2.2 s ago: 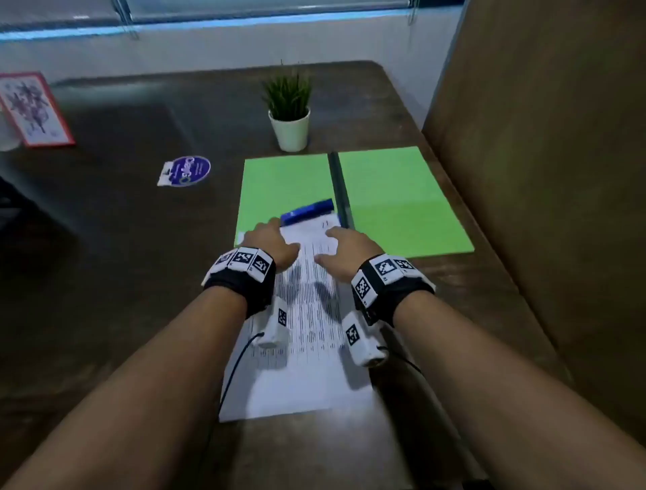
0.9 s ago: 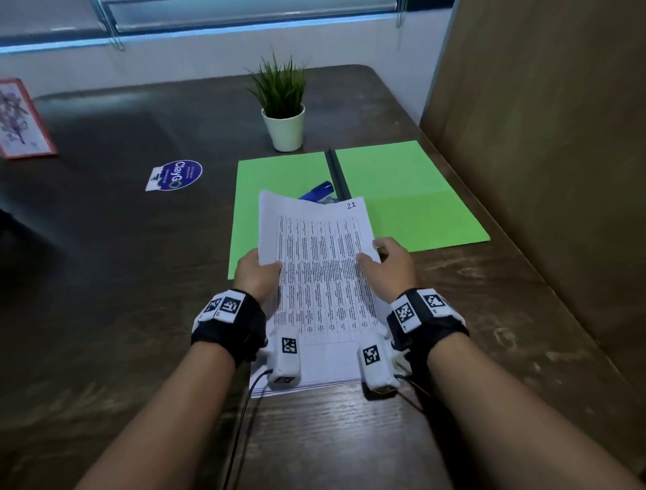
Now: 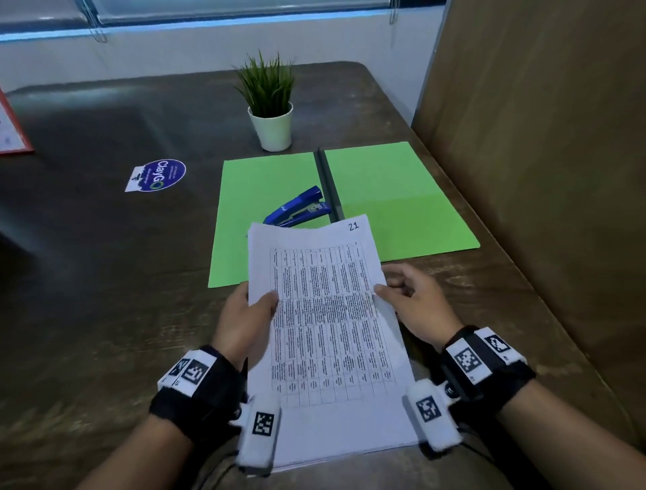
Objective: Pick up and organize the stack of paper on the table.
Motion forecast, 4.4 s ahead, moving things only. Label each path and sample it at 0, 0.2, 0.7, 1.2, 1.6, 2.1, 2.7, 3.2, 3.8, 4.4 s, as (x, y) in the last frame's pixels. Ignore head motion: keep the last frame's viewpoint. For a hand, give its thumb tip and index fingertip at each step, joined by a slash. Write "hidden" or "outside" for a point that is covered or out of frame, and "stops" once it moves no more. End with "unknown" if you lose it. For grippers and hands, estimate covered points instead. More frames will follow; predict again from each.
stack of printed white paper: (325, 331) (329, 339) (352, 358) (362, 371) (339, 384) (335, 377) (337, 385) (340, 391) (340, 392) (330, 394)
left hand: (273, 296)/(274, 283) (276, 302)/(282, 283) (309, 257)/(304, 238) (308, 283)/(308, 258) (269, 281)/(285, 278) (276, 283)/(293, 272) (316, 296)/(311, 277) (334, 298)/(329, 275) (320, 296)/(322, 274) (316, 287)/(336, 270)
right hand: (376, 286)/(377, 271) (385, 286)/(388, 271) (410, 287)/(409, 266) (405, 302)/(396, 275) (377, 292)/(369, 280) (385, 302)/(382, 282) (382, 308)/(381, 279) (385, 308)/(382, 282) (393, 307)/(389, 285) (365, 312)/(379, 279)

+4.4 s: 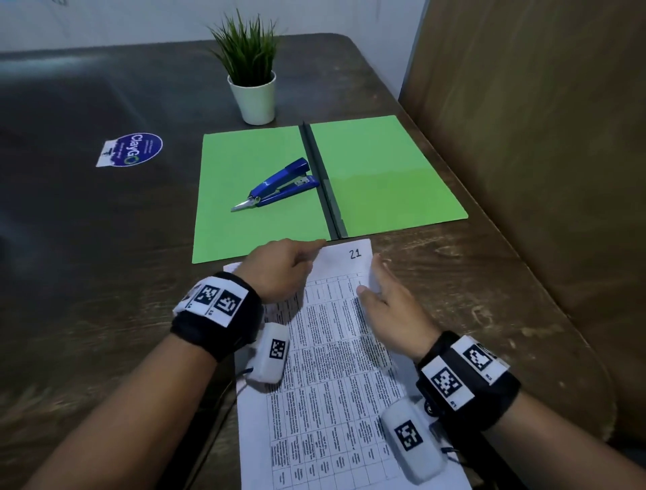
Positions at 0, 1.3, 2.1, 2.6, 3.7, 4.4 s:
left hand: (305, 258)/(326, 242) (303, 273)/(324, 252) (318, 261)/(320, 266) (317, 270)/(320, 270) (316, 275)/(325, 255) (316, 281)/(322, 254)
right hand: (356, 282)/(370, 250) (364, 283)/(365, 260) (372, 291)/(369, 284) (368, 293)/(354, 277) (371, 279)/(369, 280) (366, 282)/(369, 277)

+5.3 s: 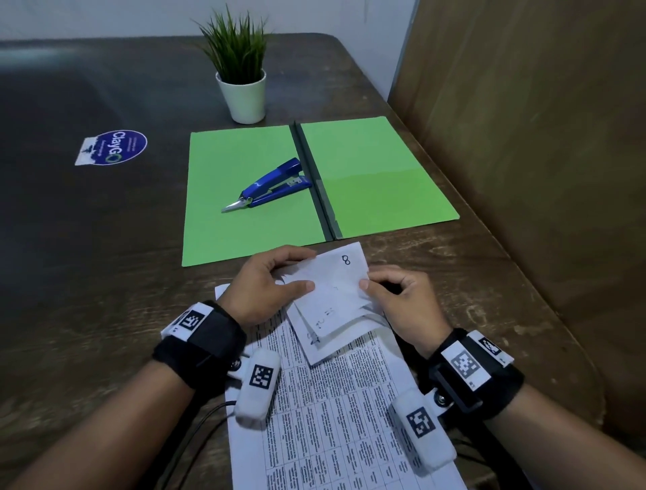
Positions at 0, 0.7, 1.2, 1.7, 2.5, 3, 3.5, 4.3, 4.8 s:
left hand: (311, 284)/(314, 258) (314, 285)/(314, 257) (310, 277)/(306, 276) (309, 276)/(308, 258) (314, 284)/(312, 261) (307, 275)/(308, 276) (304, 257)/(313, 280) (314, 280)/(306, 274) (303, 264)/(308, 270)
right hand: (363, 283)/(361, 279) (360, 282)/(365, 267) (354, 288)/(368, 283) (363, 283)/(360, 282) (359, 281)/(368, 273) (367, 265)/(370, 279) (358, 283)/(358, 281) (367, 275)/(370, 273) (364, 273)/(368, 274)

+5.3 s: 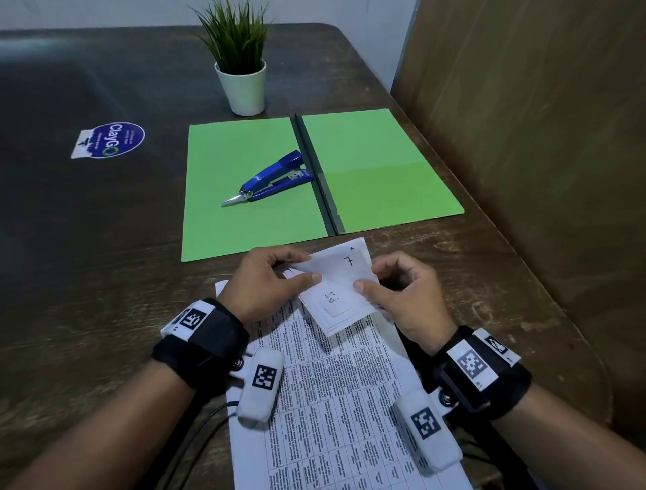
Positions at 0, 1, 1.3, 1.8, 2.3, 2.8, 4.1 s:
left hand: (316, 276)/(312, 266) (304, 256)/(313, 265) (317, 271)/(316, 265) (323, 277)/(319, 255) (314, 261)/(318, 258) (309, 268)/(316, 249) (312, 266)/(315, 252)
right hand: (357, 285)/(371, 274) (354, 282)/(353, 278) (363, 270)/(365, 281) (355, 280)/(358, 272) (349, 286)/(351, 301) (364, 272)/(366, 262) (355, 286)/(358, 284)

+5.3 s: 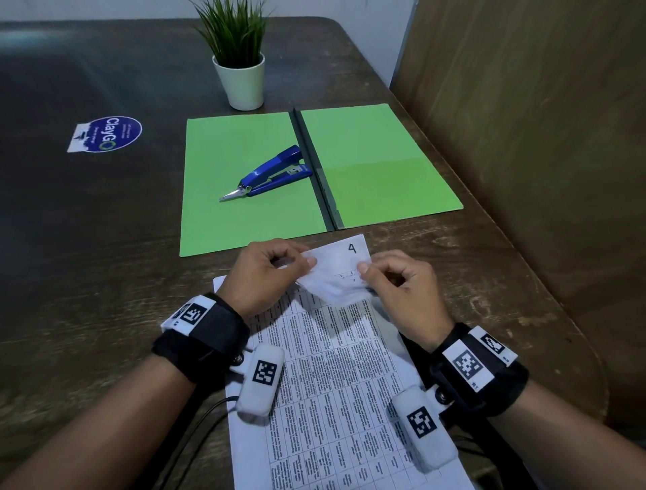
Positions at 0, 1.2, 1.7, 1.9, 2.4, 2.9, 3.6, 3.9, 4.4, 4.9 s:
left hand: (310, 258)/(310, 264) (309, 251)/(316, 258) (308, 258)/(310, 270) (313, 262)/(312, 259) (310, 263)/(315, 251) (306, 251)/(308, 264) (310, 260)/(314, 251) (308, 263)/(308, 265) (310, 259)/(314, 250) (311, 266)/(307, 264)
right hand: (361, 264)/(363, 277) (348, 285)/(357, 258) (366, 262)/(361, 278) (362, 268)/(363, 256) (362, 270)/(366, 246) (361, 264)/(364, 285) (363, 270)/(364, 257) (362, 271)/(368, 251) (362, 270)/(361, 268) (360, 273)/(365, 267)

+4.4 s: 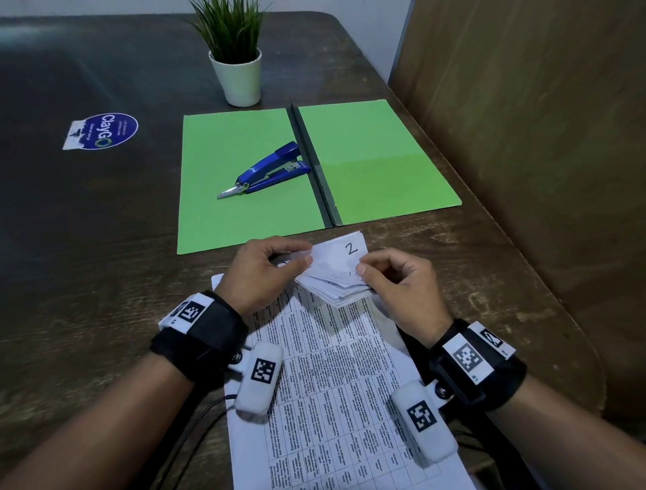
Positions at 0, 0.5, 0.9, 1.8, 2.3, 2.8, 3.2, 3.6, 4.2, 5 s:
left hand: (309, 256)/(312, 247) (309, 263)/(305, 260) (313, 269)/(304, 268) (312, 267)/(314, 265) (313, 267)/(314, 264) (309, 269)/(314, 261) (313, 267)/(307, 255) (311, 268)/(314, 265) (309, 269)/(315, 264) (310, 267)/(316, 251)
right hand: (360, 266)/(360, 265) (359, 270)/(364, 263) (357, 272)/(361, 283) (361, 263)/(358, 259) (361, 267)/(363, 252) (360, 265)/(359, 284) (355, 272)/(356, 266) (362, 265)/(364, 248) (358, 271)/(362, 265) (361, 275)/(359, 275)

